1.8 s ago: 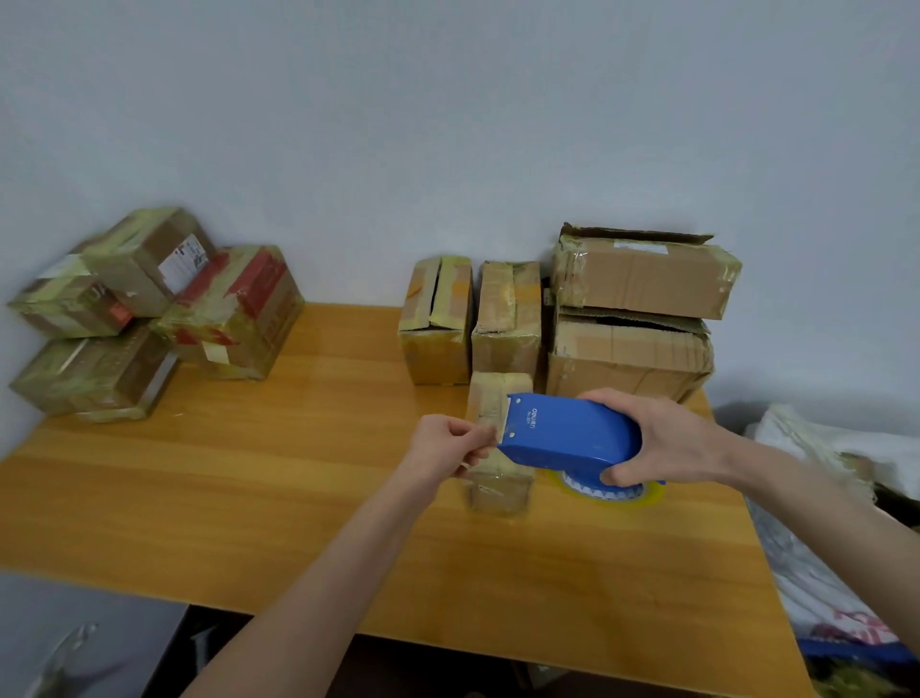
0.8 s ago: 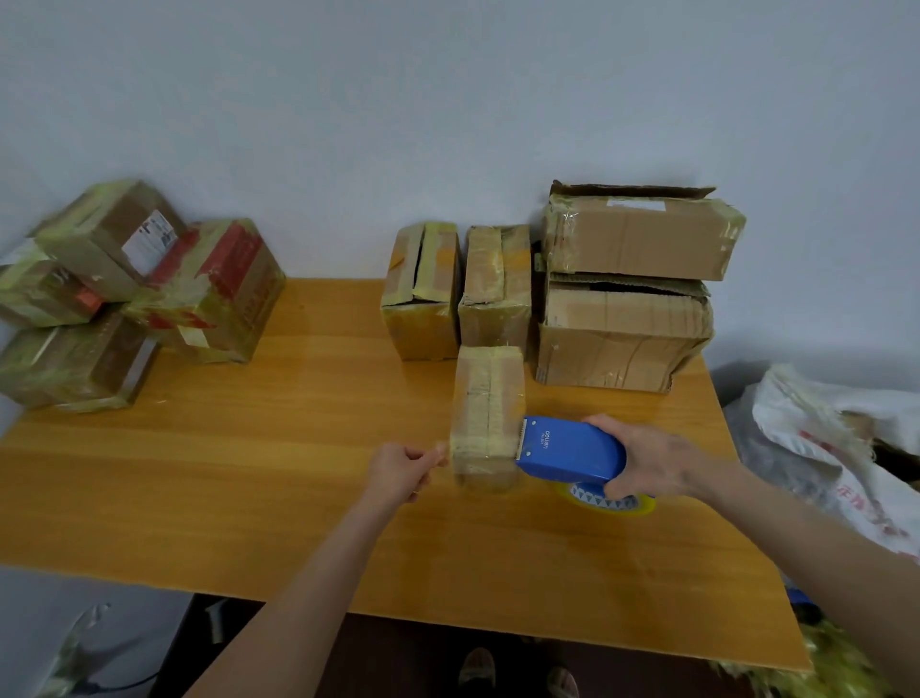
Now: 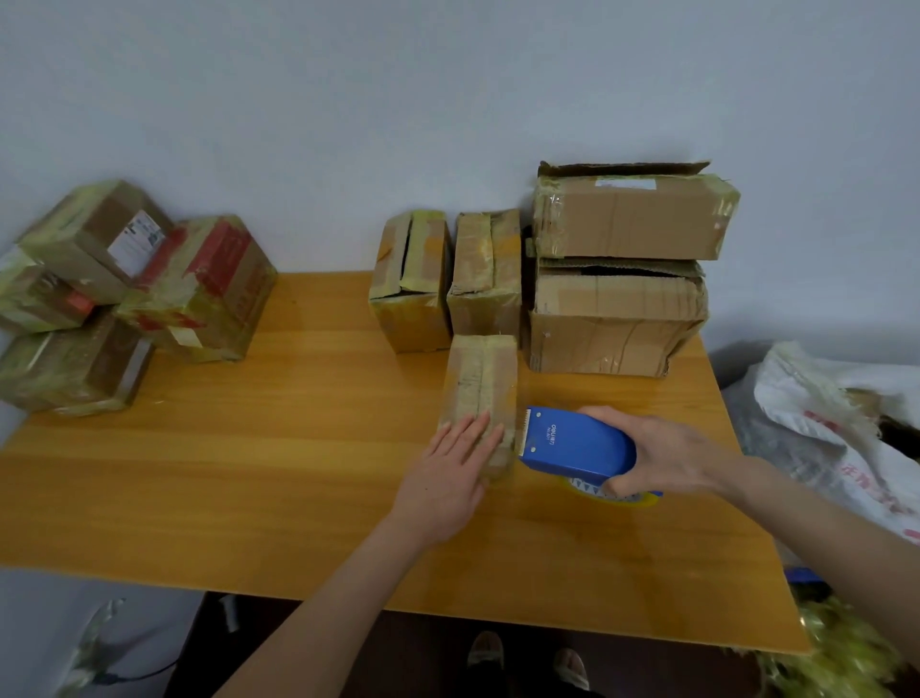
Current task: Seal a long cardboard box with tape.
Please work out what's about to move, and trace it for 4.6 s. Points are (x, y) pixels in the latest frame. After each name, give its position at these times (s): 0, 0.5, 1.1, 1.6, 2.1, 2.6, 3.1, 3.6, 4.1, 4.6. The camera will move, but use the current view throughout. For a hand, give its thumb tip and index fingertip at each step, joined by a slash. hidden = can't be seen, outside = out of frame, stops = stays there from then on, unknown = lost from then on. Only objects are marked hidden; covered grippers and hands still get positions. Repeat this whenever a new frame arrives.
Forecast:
blue tape dispenser with yellow roll: (585, 450) (620, 459) (579, 461) (585, 441) (588, 456) (598, 442) stops
left hand: (490, 469)/(500, 417) (491, 468)/(499, 414) (491, 469)/(504, 415) (497, 467)/(499, 414) (436, 422)/(414, 393) (443, 435)/(427, 408) (464, 452)/(435, 427) (464, 465)/(443, 389) (477, 459)/(472, 397) (467, 404)/(420, 387)
right hand: (597, 483)/(568, 414) (631, 480)/(602, 415) (563, 472)/(550, 425) (566, 419)/(584, 418) (546, 411)/(572, 387) (495, 433)/(517, 400) (493, 447)/(508, 403) (492, 455)/(501, 406) (493, 464)/(483, 401) (497, 414)/(542, 388)

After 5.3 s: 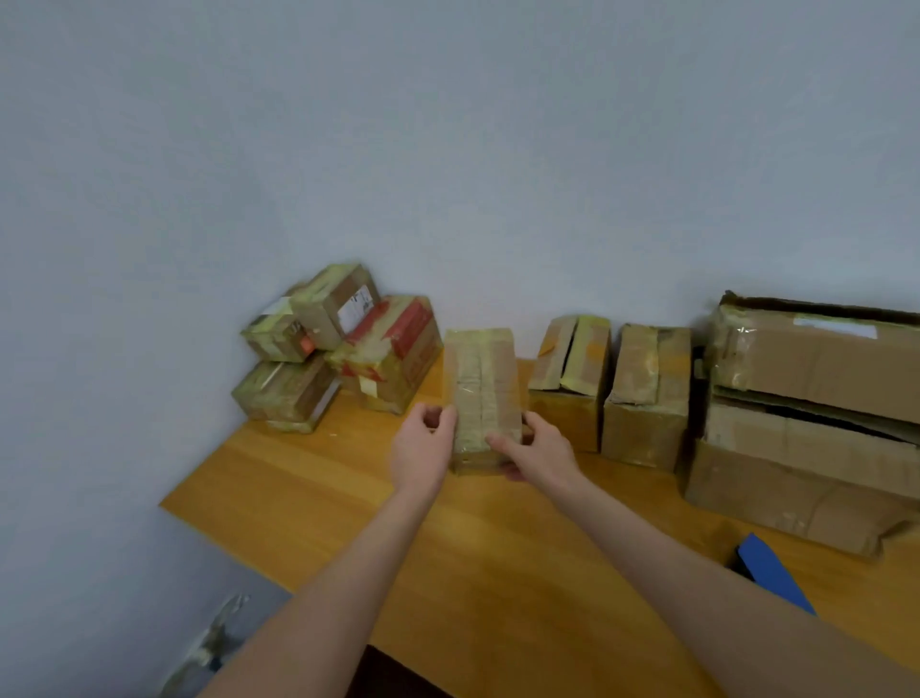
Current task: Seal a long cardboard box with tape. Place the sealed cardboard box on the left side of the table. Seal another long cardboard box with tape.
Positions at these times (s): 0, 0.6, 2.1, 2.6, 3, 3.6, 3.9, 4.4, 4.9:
blue tape dispenser with yellow roll: (773, 579) (773, 579) (773, 579) (773, 579) (773, 579) (773, 579) (765, 623) (823, 520) (710, 493)
small long cardboard box: (482, 399) (365, 276) (362, 293) stops
long cardboard box with orange tape patches: (569, 381) hidden (522, 383) (558, 473) (608, 510) (637, 523) (638, 518) (667, 543) (667, 554)
left hand: (448, 405)/(448, 418) (338, 265)/(337, 262) (489, 371)/(475, 381) (518, 432)/(503, 406) (560, 474)/(536, 446) (603, 514)/(588, 457) (602, 516)/(589, 461) (645, 543)/(626, 475) (602, 441)/(606, 470)
right hand: (485, 434)/(503, 416) (357, 268)/(381, 273) (549, 409)/(558, 392) (621, 463)/(669, 468) (684, 512)/(717, 516) (768, 602)/(828, 599) (778, 645)/(818, 655) (814, 508)/(830, 492) (715, 523)/(723, 469)

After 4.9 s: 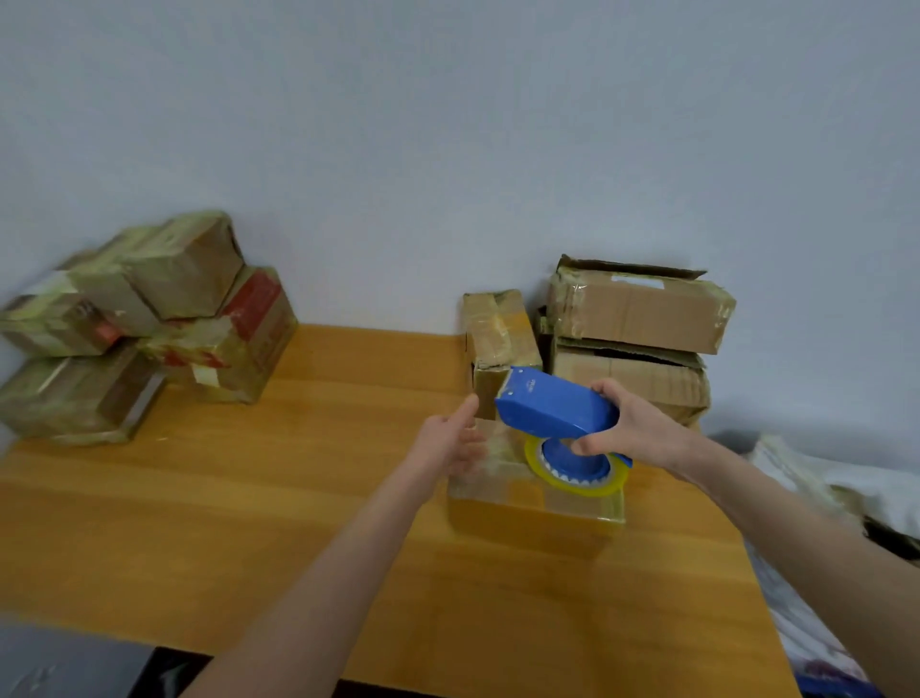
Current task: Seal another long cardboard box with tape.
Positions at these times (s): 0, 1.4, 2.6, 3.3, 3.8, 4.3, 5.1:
blue tape dispenser with yellow roll: (566, 429) (569, 443) (583, 443) (614, 447) (591, 463) (637, 468) (646, 500)
long cardboard box with orange tape patches: (536, 489) (536, 489) (521, 480) (503, 474) (490, 470) (474, 462) (484, 464)
left hand: (475, 399)/(480, 426) (433, 442)/(434, 462) (491, 500)/(479, 434) (488, 499)/(484, 430) (496, 513)/(486, 426) (482, 520)/(481, 447) (533, 516)/(538, 442)
right hand: (572, 453)/(574, 407) (562, 454)/(561, 401) (577, 456)/(566, 397) (614, 459)/(591, 421) (579, 483)/(574, 423) (638, 484)/(625, 432) (656, 529)/(632, 463)

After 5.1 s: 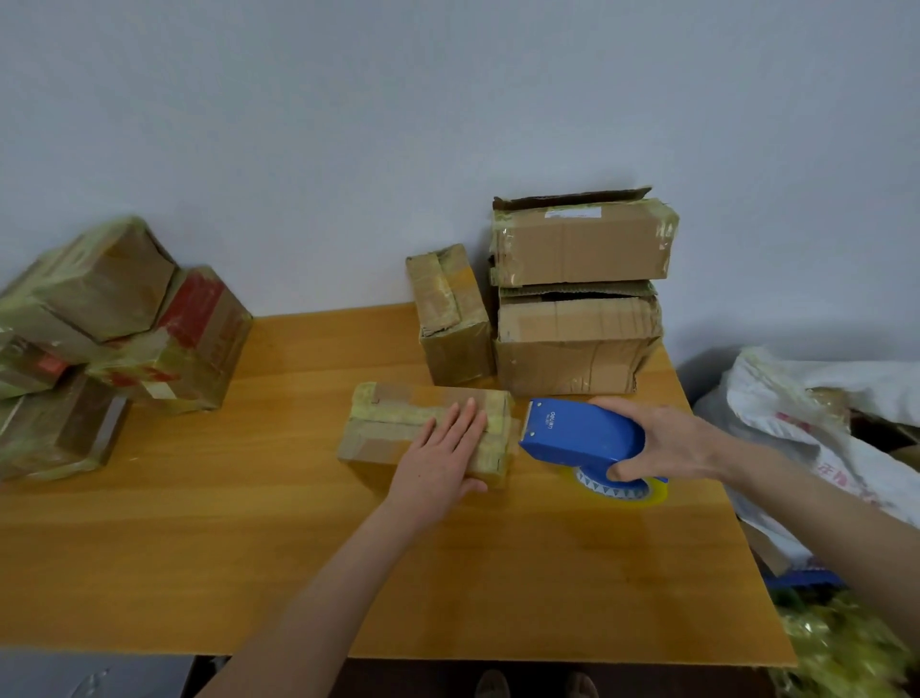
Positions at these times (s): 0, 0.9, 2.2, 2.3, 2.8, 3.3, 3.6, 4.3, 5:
blue tape dispenser with yellow roll: (592, 446) (582, 460) (553, 377) (548, 374) (500, 404) (491, 417) (509, 431) (554, 460) (553, 465)
long cardboard box with orange tape patches: (427, 436) (427, 435) (442, 422) stops
left hand: (489, 478)/(482, 404) (486, 480)/(482, 405) (431, 479)/(466, 418) (453, 432)/(448, 379) (435, 380)/(441, 389) (422, 406)/(429, 410) (368, 429)/(373, 447) (377, 470)/(379, 491) (440, 480)/(448, 438)
right hand: (605, 473)/(580, 410) (581, 471)/(560, 434) (559, 396)/(555, 358) (561, 394)/(549, 355) (524, 437)/(495, 374) (505, 443)/(480, 374) (530, 456)/(496, 393) (567, 480)/(537, 421) (556, 491)/(536, 425)

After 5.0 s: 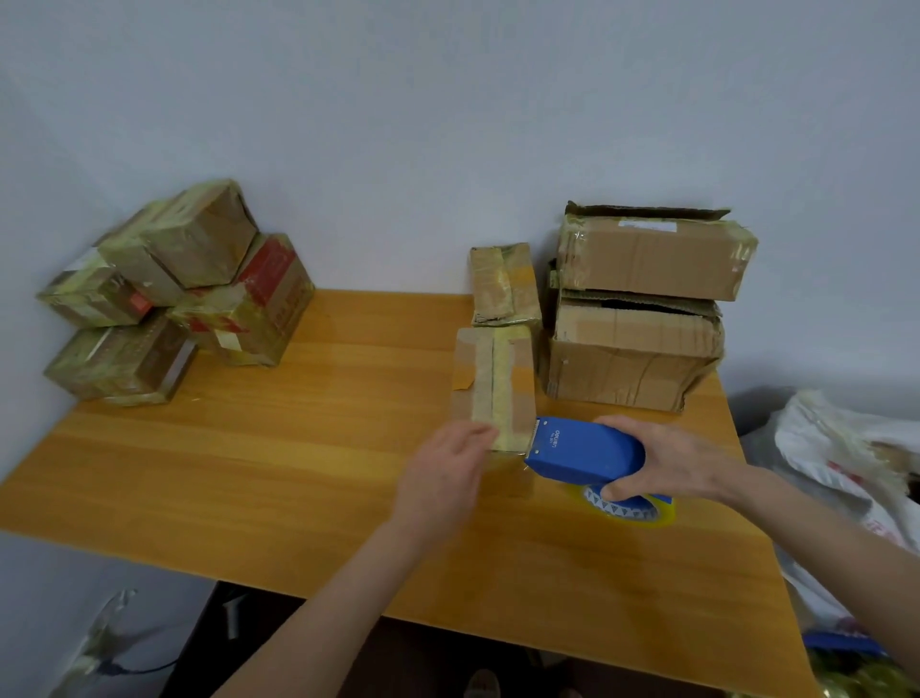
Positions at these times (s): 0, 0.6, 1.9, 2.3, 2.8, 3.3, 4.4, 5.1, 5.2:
blue tape dispenser with yellow roll: (597, 462) (628, 458) (583, 452) (598, 455) stops
long cardboard box with orange tape patches: (493, 404) (491, 401) (490, 400) (488, 397) (482, 401) (483, 401) (474, 402) (440, 419) (455, 415)
left hand: (486, 457)/(498, 419) (504, 485)/(516, 425) (512, 451)/(509, 418) (476, 430)/(441, 398) (450, 430)/(428, 404) (451, 451)/(437, 428) (445, 419)/(430, 384) (424, 420)/(381, 385) (450, 438)/(406, 402)
right hand: (597, 487)/(583, 423) (639, 486)/(607, 414) (591, 430)/(608, 434) (516, 421)/(546, 398) (521, 425)/(539, 416) (513, 455)/(531, 406) (487, 465)/(497, 417) (478, 429)/(507, 405) (479, 443)/(509, 417)

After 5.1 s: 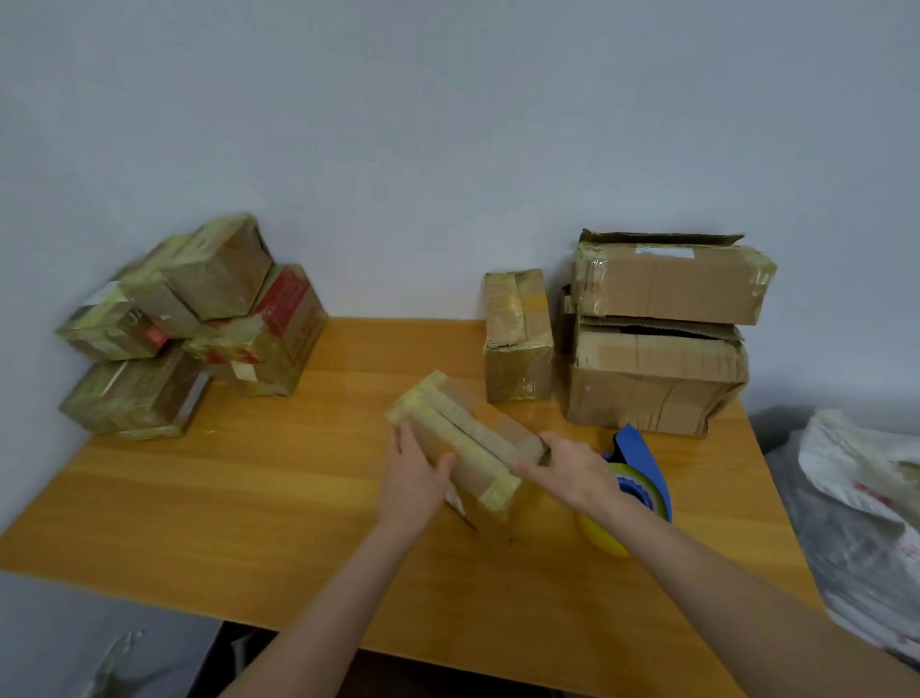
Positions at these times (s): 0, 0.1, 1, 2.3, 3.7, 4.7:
blue tape dispenser with yellow roll: (630, 489) (630, 489) (622, 491) (583, 434) (623, 482) (622, 494)
long cardboard box with orange tape patches: (466, 450) (481, 446) (504, 423) (503, 433) (503, 433) (499, 424)
left hand: (450, 452)/(404, 416) (476, 470)/(429, 433) (500, 482)/(519, 430) (519, 403)/(526, 416) (436, 466)/(433, 490) (522, 502)/(517, 450)
right hand: (506, 460)/(531, 434) (507, 475)/(535, 446) (628, 500)/(654, 516) (615, 482)/(586, 407) (642, 513)/(617, 454) (627, 535)/(604, 458)

